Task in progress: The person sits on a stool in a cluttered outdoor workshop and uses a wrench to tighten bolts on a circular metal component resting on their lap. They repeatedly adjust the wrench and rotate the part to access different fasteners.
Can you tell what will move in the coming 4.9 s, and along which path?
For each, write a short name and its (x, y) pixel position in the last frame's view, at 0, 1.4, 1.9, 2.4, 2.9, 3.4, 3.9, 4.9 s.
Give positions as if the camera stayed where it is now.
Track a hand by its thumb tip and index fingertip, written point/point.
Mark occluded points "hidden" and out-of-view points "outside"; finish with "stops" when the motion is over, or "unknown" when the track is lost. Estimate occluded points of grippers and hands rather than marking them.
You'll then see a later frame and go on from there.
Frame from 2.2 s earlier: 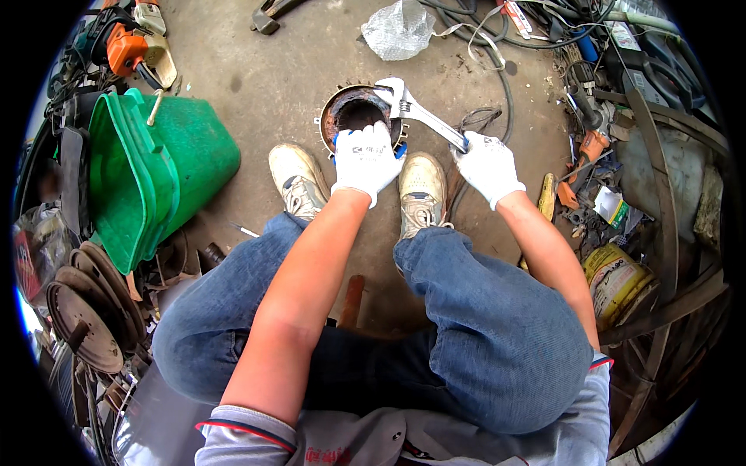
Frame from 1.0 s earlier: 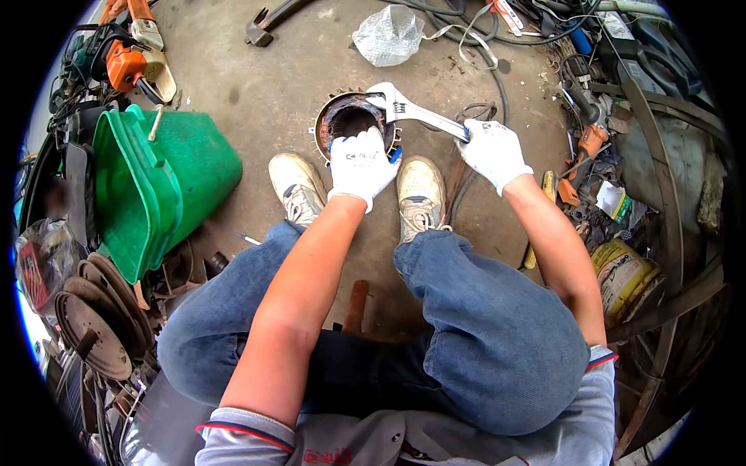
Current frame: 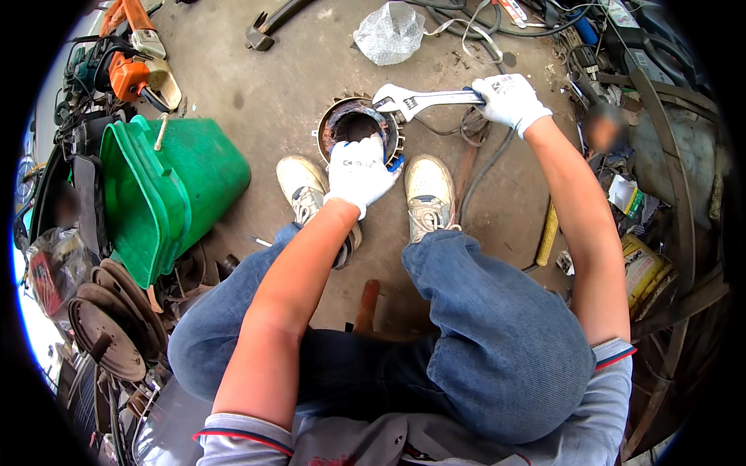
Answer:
silver adjustable wrench: (428, 99) (425, 99) (416, 132) (427, 110) (425, 101) (424, 141) (438, 109) (533, 151)
round finned motor housing: (359, 130) (357, 131) (355, 130) (358, 131) (357, 132) (361, 132) (359, 133) (377, 118)
left hand: (398, 163)/(373, 144) (396, 163)/(372, 143) (395, 160)/(372, 145) (396, 164)/(372, 145) (395, 165)/(372, 146) (393, 168)/(374, 148) (395, 167)/(374, 148) (362, 106)/(333, 78)
right hand: (478, 97)/(479, 95) (479, 100)/(479, 94) (455, 165)/(461, 163) (476, 120)/(479, 115) (478, 103)/(481, 99) (456, 182)/(466, 180) (488, 115)/(490, 109) (511, 193)/(510, 196)

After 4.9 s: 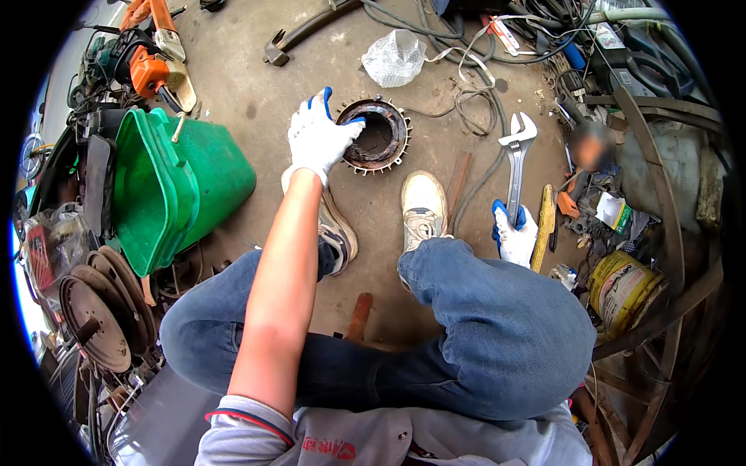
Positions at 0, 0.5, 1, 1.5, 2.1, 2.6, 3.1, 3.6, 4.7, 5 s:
silver adjustable wrench: (516, 165) (412, 150) (392, 156) (393, 165) (408, 162) (398, 167) (408, 152) (410, 147) (386, 170) (391, 167)
round finned motor housing: (372, 135) (377, 146) (391, 152) (387, 149) (398, 150) stops
left hand: (359, 123)/(333, 96) (363, 149)/(336, 136) (375, 153)/(350, 136) (379, 153)/(341, 139) (381, 150)/(354, 137) (383, 149)/(355, 136) (378, 157)/(357, 138) (377, 156)/(356, 138) (399, 183)/(355, 146) (399, 183)/(354, 143)
right hand: (496, 205)/(495, 208) (433, 197)/(440, 179) (409, 202)/(422, 173) (411, 210)/(413, 182) (428, 203)/(432, 177) (416, 212)/(419, 187) (441, 190)/(441, 180) (447, 181)/(442, 167) (382, 225)/(392, 189) (399, 212)/(404, 174)

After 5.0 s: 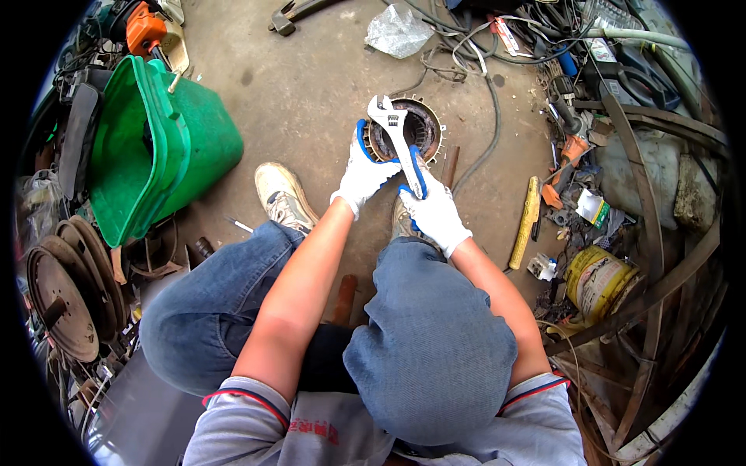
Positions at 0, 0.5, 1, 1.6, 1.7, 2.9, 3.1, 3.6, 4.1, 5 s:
silver adjustable wrench: (401, 146) (420, 131) (423, 132) (397, 150) (398, 149) (410, 144) (398, 149) (423, 143) (426, 137) (415, 148)
left hand: (405, 163)/(363, 120) (399, 147)/(362, 122) (405, 151)/(362, 122) (410, 161)/(365, 120) (411, 161)/(366, 119) (408, 146)/(363, 121) stops
right hand: (405, 190)/(412, 154) (452, 168)/(442, 143) (451, 169)/(443, 142) (391, 194)/(407, 154) (392, 194)/(408, 152) (418, 192)/(426, 151) (394, 196)/(405, 155) (445, 184)/(437, 151) (459, 179)/(445, 147) (431, 195)/(432, 162)

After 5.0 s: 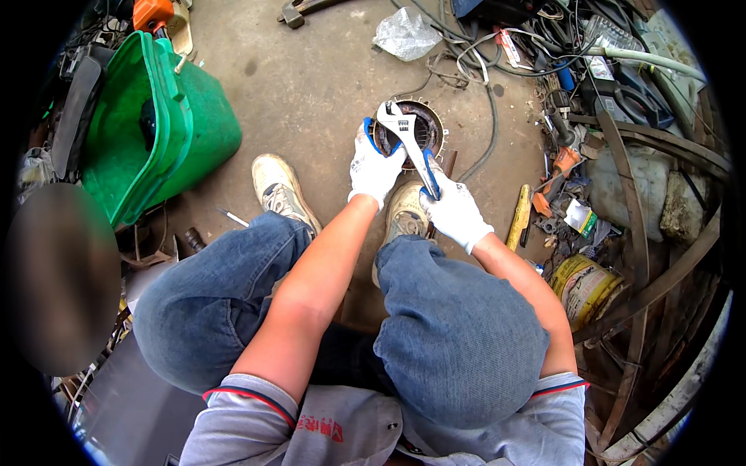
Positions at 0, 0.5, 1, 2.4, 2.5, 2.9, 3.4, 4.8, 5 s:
silver adjustable wrench: (414, 149) (419, 142) (431, 129) (422, 141) (431, 136) stops
right hand: (427, 195)/(429, 163) (440, 186)/(436, 153) (466, 167)/(450, 139) (449, 182)/(442, 148) (458, 177)/(449, 144) (464, 168)/(448, 138) (454, 178)/(444, 145) (468, 161)/(452, 129) (462, 167)/(454, 138)

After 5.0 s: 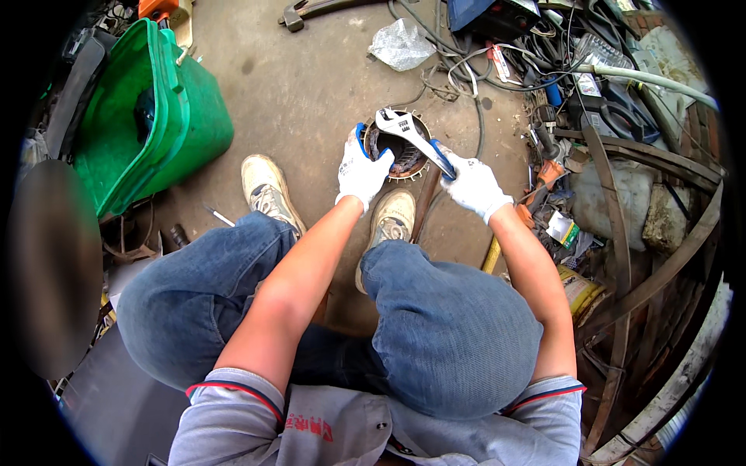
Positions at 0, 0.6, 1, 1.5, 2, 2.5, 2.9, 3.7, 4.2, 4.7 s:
silver adjustable wrench: (418, 141) (432, 195) (421, 179) (414, 190) (412, 204) (396, 216) (389, 197) (390, 158) (396, 161) (396, 159)
round finned motor housing: (397, 144) (343, 119) (348, 120) (335, 125) (310, 142) (310, 146) (322, 137) (334, 118) stops
left hand: (387, 152)/(358, 125) (340, 101)/(369, 86) (335, 111)/(310, 89) (329, 101)/(333, 65) (282, 153)/(270, 120) (286, 155)/(269, 129) (307, 127)/(305, 99) (374, 154)/(374, 109) (373, 155)/(361, 91) (363, 152)/(345, 127)
right hand: (447, 176)/(440, 148) (436, 226)/(427, 222) (428, 205)/(420, 204) (429, 214)/(425, 213) (429, 224)/(428, 214) (419, 235)/(419, 221) (410, 216)/(408, 209) (409, 180)/(406, 183) (415, 194)/(426, 201) (422, 193)/(432, 194)

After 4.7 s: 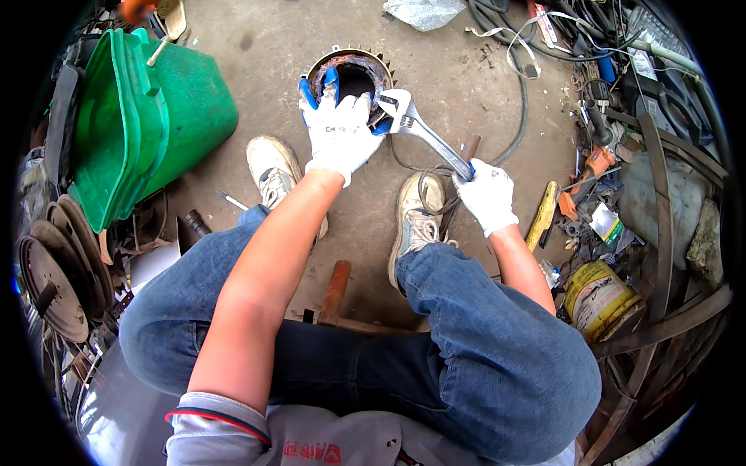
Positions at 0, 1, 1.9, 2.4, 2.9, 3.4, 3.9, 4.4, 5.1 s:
silver adjustable wrench: (427, 134) (432, 127) (400, 144) (423, 134) (435, 121) (434, 125) (404, 138) (433, 113) (434, 113)
right hand: (456, 175)/(467, 176) (454, 166)/(473, 171) (383, 192)/(394, 211) (434, 177)/(444, 181) (469, 156)/(476, 154) (449, 169)/(467, 181) (393, 189)/(403, 208) (470, 145)/(477, 144) (471, 149)/(481, 148)

